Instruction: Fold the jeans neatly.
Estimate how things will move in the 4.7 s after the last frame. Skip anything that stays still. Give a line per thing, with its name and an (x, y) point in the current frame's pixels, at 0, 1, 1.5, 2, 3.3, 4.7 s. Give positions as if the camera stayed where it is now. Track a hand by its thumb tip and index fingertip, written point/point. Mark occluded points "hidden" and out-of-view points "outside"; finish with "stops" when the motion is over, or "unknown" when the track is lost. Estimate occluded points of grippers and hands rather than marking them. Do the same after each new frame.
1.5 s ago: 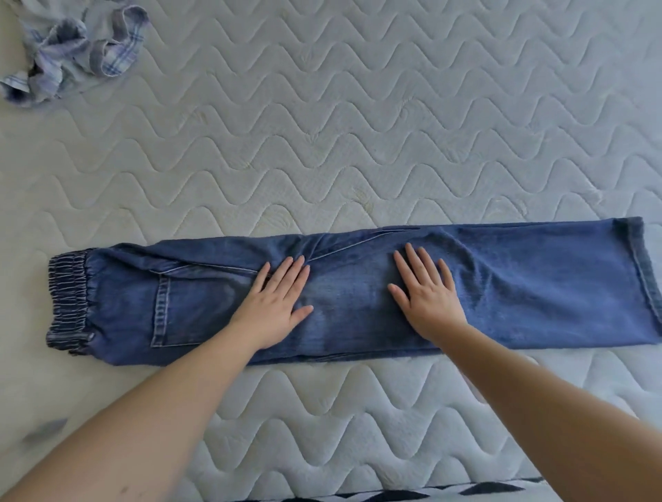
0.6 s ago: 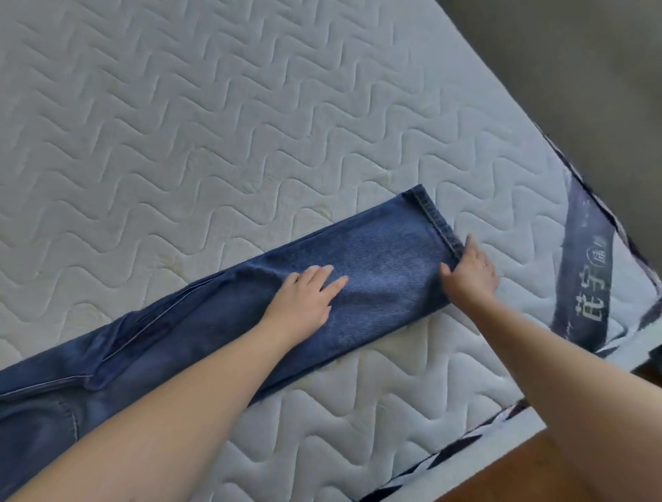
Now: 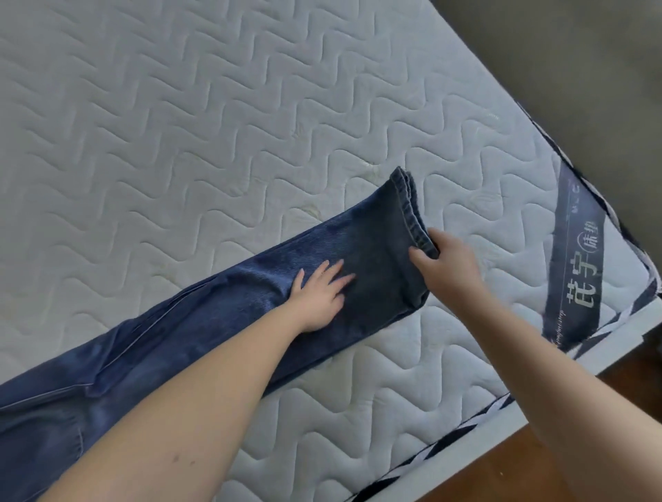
blue denim jeans: (212, 326) (182, 363) (179, 367) (175, 368) (164, 371) (248, 345)
left hand: (342, 291)/(349, 269) (55, 358)/(52, 350) (77, 387)/(73, 392) (84, 401)/(70, 409) (99, 403)/(96, 405) (234, 359)/(195, 327)
right hand: (416, 251)/(418, 256) (89, 445)/(66, 417) (165, 432)/(172, 384) (194, 390)/(195, 353) (227, 298)/(254, 290) (368, 277)/(371, 285)

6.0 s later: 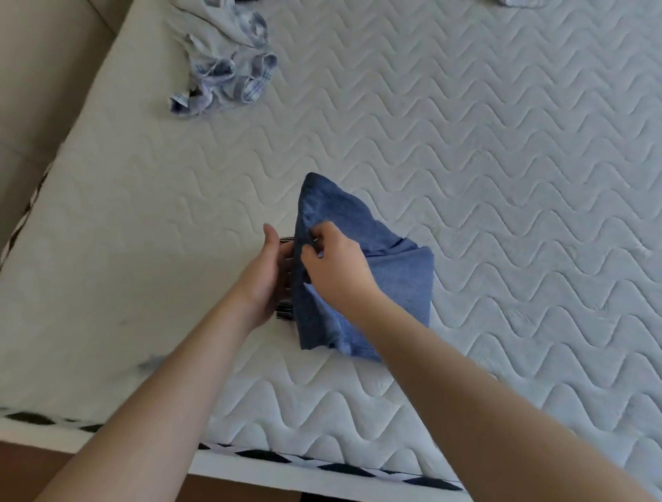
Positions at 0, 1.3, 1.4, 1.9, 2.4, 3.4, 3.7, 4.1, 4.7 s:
blue denim jeans: (367, 274) (347, 303) (346, 299) (350, 298) (341, 298) (385, 191) (375, 256) (373, 281) (369, 284)
left hand: (271, 223)/(324, 241) (383, 242)/(378, 242) (379, 235)/(373, 241) (401, 242)/(396, 242) (321, 237)/(309, 235) (311, 196)/(331, 163) (316, 275)/(335, 258) (322, 304)/(313, 289) (312, 270)/(300, 272)
right hand: (308, 245)/(308, 239) (397, 274)/(417, 275) (401, 272)/(415, 273) (413, 240)/(414, 251) (417, 248)/(420, 254) (470, 204)/(448, 173) (450, 299)/(433, 269) (435, 321)/(430, 303) (420, 271)/(436, 278)

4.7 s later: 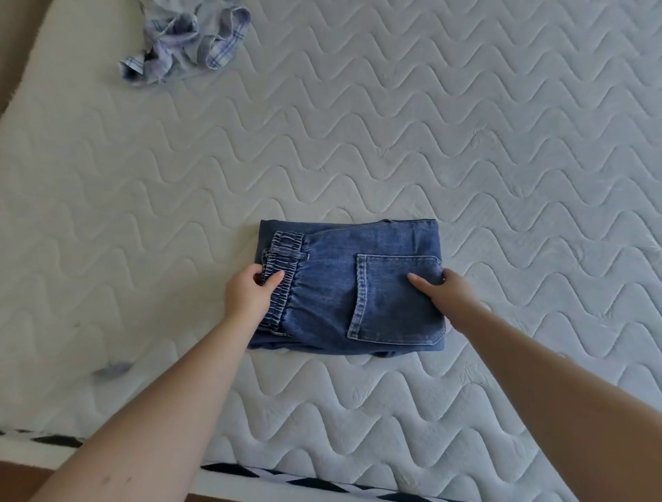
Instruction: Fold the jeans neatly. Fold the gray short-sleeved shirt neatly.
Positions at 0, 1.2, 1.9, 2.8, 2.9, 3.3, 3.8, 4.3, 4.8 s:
blue denim jeans: (349, 287) (362, 390) outside (70, 239) (103, 197) (200, 166) (205, 178) stops
gray short-sleeved shirt with plaid trim: (188, 33) (188, 33) (188, 33) (188, 33) (188, 33) (188, 33) (188, 33) (188, 33) outside
left hand: (284, 270)/(272, 272) (221, 371)/(213, 311) outside outside outside (129, 159)/(105, 140) (126, 169)/(115, 150) (133, 175)/(126, 158) (129, 168)/(122, 150)
right hand: (406, 273)/(424, 279) (522, 389)/(516, 359) outside (149, 239)/(168, 223) (173, 195)/(188, 183) (257, 172)/(257, 167) (229, 105)/(246, 68) (157, 79)/(166, 67) (128, 61)/(127, 66)

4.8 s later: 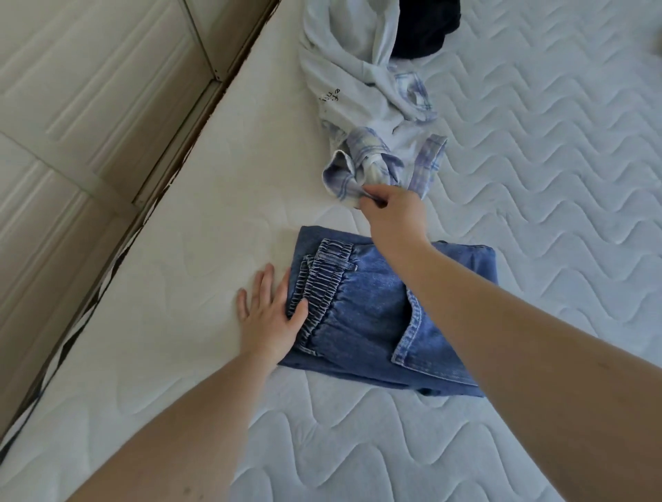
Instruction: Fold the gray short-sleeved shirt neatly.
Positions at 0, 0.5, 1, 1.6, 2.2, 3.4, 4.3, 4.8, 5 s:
gray short-sleeved shirt with plaid trim: (367, 109) (433, 168) hidden hidden hidden hidden hidden hidden hidden
left hand: (302, 298)/(287, 268) (500, 170)/outside unknown
right hand: (366, 198)/(356, 200) outside unknown

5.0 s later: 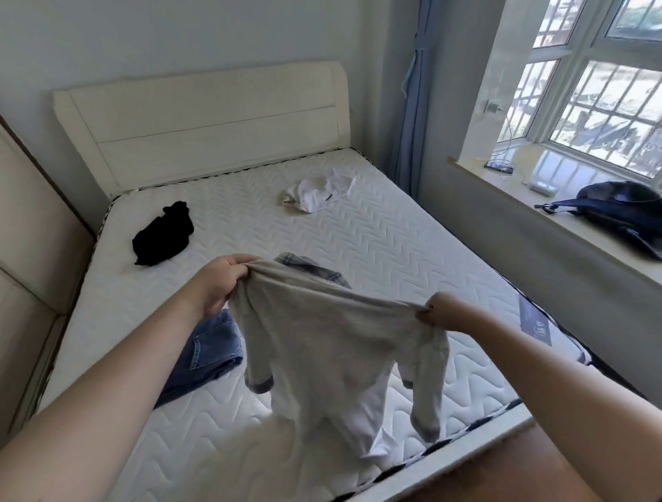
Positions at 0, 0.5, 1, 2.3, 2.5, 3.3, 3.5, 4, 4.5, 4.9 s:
gray short-sleeved shirt with plaid trim: (336, 352) (348, 332) (348, 317) (356, 314) (354, 316) (345, 311) (345, 311) (346, 316) (353, 304) (367, 313)
left hand: (246, 272)/(269, 266) (247, 271)/(265, 267) (286, 275)/(270, 282) (284, 289)/(293, 286) (280, 285)/(286, 283) (326, 347)/(331, 338) (332, 376)/(339, 364) (331, 397)/(333, 391) (335, 372)/(327, 364) (306, 389)/(314, 372)
right hand: (417, 314)/(434, 324) (412, 263)/(413, 273) (419, 234)/(418, 243) (396, 257)/(392, 259) (390, 258)/(390, 263) (397, 325)/(394, 324) (410, 355)/(409, 344) (419, 356)/(414, 356) (422, 336)/(425, 335) (467, 337)/(454, 333)

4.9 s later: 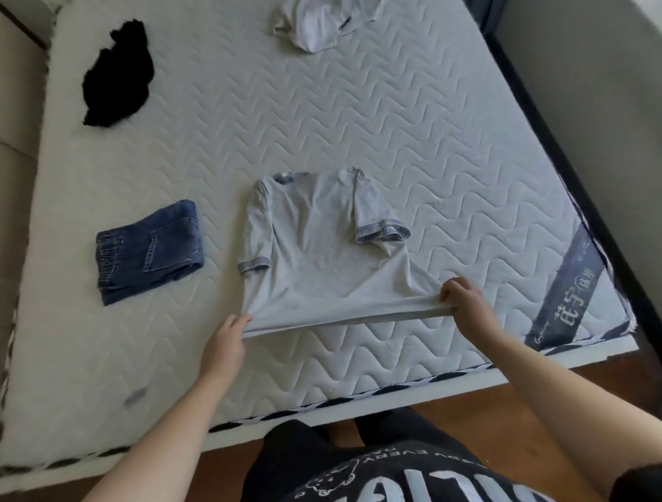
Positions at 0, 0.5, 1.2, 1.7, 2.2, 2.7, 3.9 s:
gray short-sleeved shirt with plaid trim: (326, 257) (319, 314) (272, 380) (264, 364) (275, 361) (283, 337) (233, 5)
left hand: (232, 342)/(249, 319) (241, 378)/(250, 379) (183, 461)/(190, 452) (146, 470)/(162, 456) (148, 455)/(159, 451) (168, 343)/(181, 339) outside
right hand: (460, 310)/(444, 300) (451, 355)/(437, 350) (403, 372)/(382, 368) (435, 378)/(422, 359) (449, 397)/(428, 378) (395, 303)/(377, 300) outside

